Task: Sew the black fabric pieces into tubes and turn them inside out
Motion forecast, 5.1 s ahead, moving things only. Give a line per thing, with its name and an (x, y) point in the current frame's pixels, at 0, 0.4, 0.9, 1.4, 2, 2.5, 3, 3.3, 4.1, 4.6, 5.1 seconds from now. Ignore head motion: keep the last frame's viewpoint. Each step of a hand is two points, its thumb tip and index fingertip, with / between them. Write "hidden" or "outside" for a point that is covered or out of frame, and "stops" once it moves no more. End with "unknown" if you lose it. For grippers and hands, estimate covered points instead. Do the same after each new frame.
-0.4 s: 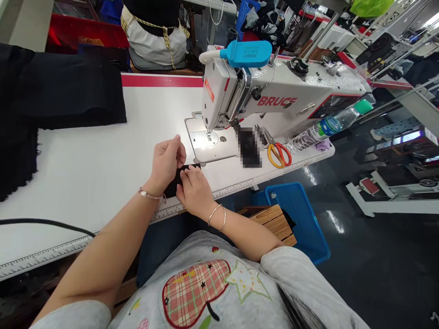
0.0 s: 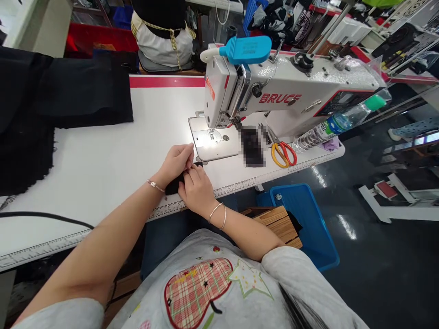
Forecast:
small black fabric tube: (181, 178) (181, 180) (182, 181) (180, 179) (182, 177) (183, 176) (83, 157) (79, 156) stops
left hand: (195, 146)/(190, 165) (192, 153)/(184, 172) (187, 158)/(179, 175) (177, 202)/(185, 191) (177, 208)/(184, 193) (188, 190)/(193, 183) (78, 172)/(89, 164) (87, 174)/(91, 163) (86, 191)/(91, 182) (98, 186)/(100, 188) (131, 206)/(128, 205)
right hand: (180, 184)/(182, 176) (180, 184)/(182, 175) (181, 183)/(182, 174) (183, 185)/(183, 172) (190, 202)/(183, 183) (199, 187)/(193, 181) (170, 185)/(164, 182) (171, 185)/(164, 181) (235, 173)/(230, 170) (262, 182)/(257, 180) (184, 229)/(181, 212)

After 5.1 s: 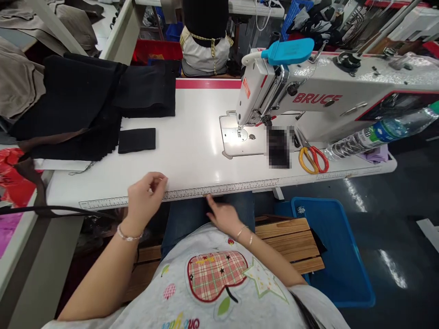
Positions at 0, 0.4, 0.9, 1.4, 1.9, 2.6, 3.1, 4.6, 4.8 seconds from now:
wide black fabric piece: hidden hidden hidden hidden hidden hidden (157, 89) hidden (190, 138)
left hand: (166, 183)/(164, 182) (165, 198)/(167, 197) (118, 211)/(122, 210) (125, 201)/(127, 191) (97, 199)/(106, 186) (86, 152)/(95, 147) (167, 100)/(155, 97) unknown
right hand: (204, 212)/(203, 197) (211, 207)/(207, 193) (126, 209)/(123, 185) (195, 214)/(198, 212) (261, 192)/(258, 191) (237, 186)/(230, 176) (233, 187)/(232, 177) stops

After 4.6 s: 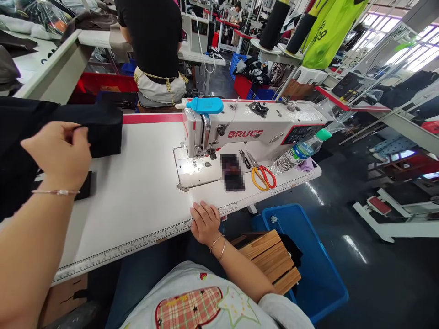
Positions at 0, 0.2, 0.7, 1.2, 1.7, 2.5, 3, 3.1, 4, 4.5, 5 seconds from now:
wide black fabric piece: hidden (133, 178) (159, 206) (157, 204) (169, 213) (162, 208) (162, 204) (159, 208) (166, 199) (168, 198) (154, 203)
right hand: (192, 221)/(189, 209) (192, 221)/(191, 208) (186, 224)/(177, 223) (179, 228)/(178, 228) (186, 219)/(188, 211) (186, 224)/(179, 209) (192, 209)/(177, 208) (185, 218)/(173, 217) (184, 213)/(178, 213) (182, 209)/(178, 211) (157, 208)/(163, 200)

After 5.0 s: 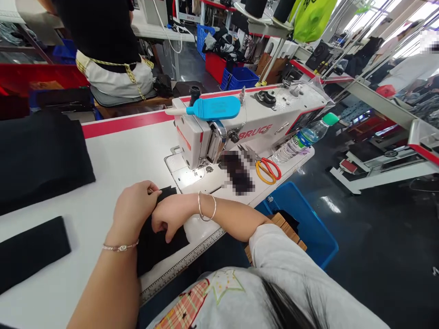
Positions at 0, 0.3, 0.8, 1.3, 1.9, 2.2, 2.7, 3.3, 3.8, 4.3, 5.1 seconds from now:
left hand: (159, 192)/(157, 196) (163, 192)/(159, 196) (163, 194)/(157, 198) (164, 192)/(156, 197) (158, 189)/(150, 198) (157, 188)/(149, 197) (151, 198)/(153, 196) (150, 199)/(151, 196) (150, 201)/(151, 198) (152, 199)/(151, 198) (157, 188)/(151, 192)
right hand: (166, 239)/(171, 228) (169, 236)/(176, 227) (171, 233)/(177, 228) (172, 229)/(172, 232) (167, 221)/(167, 222) (164, 226)/(153, 228) (162, 226)/(157, 229) (161, 226)/(160, 230) (160, 226)/(158, 229) (160, 226)/(168, 227) (175, 235)/(172, 231)

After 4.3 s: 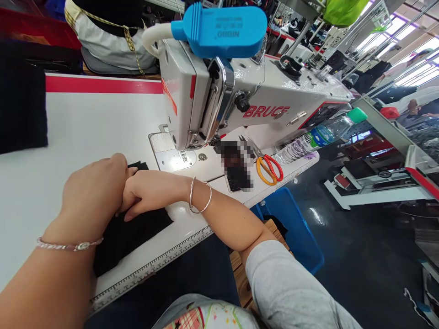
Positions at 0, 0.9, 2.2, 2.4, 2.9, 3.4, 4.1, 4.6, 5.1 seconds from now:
wide black fabric piece: (130, 225) (129, 216) (160, 221) (157, 218) (156, 217) (165, 214) (160, 214) stops
left hand: (122, 180)/(122, 179) (134, 168)/(126, 172) (163, 175)/(155, 182) (159, 173)/(151, 181) (152, 177)/(142, 184) (158, 176)/(151, 182) (150, 177)/(145, 182) stops
right hand: (125, 216)/(136, 219) (146, 231)/(143, 224) (192, 234)/(182, 237) (186, 232)/(176, 232) (186, 229)/(176, 229) (195, 225)/(184, 227) (193, 229)/(180, 228) (192, 235)/(179, 231) (191, 233)/(179, 231)

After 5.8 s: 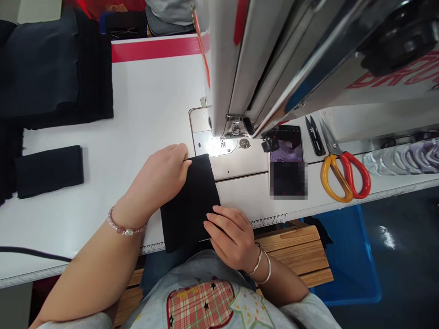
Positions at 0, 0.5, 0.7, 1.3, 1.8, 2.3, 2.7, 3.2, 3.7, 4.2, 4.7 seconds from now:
wide black fabric piece: (189, 202) (189, 202) (189, 203) (194, 205) (201, 200) (205, 195) (205, 190) (205, 186) (205, 186) (204, 185) (204, 181)
left hand: (186, 162)/(180, 167) (186, 161)/(181, 167) (186, 161)/(182, 166) (194, 165)/(204, 170) (211, 188)/(220, 167) (216, 182)/(225, 161) (216, 178)/(225, 157) (216, 174)/(225, 154) stops
right hand: (213, 229)/(203, 225) (213, 228)/(201, 225) (213, 229)/(201, 225) (218, 230)/(207, 225) (224, 229)/(212, 223) (229, 224)/(216, 217) (229, 217)/(217, 212) (229, 213)/(218, 207) (229, 213)/(217, 209) (230, 212)/(216, 207) (229, 210)/(217, 201)

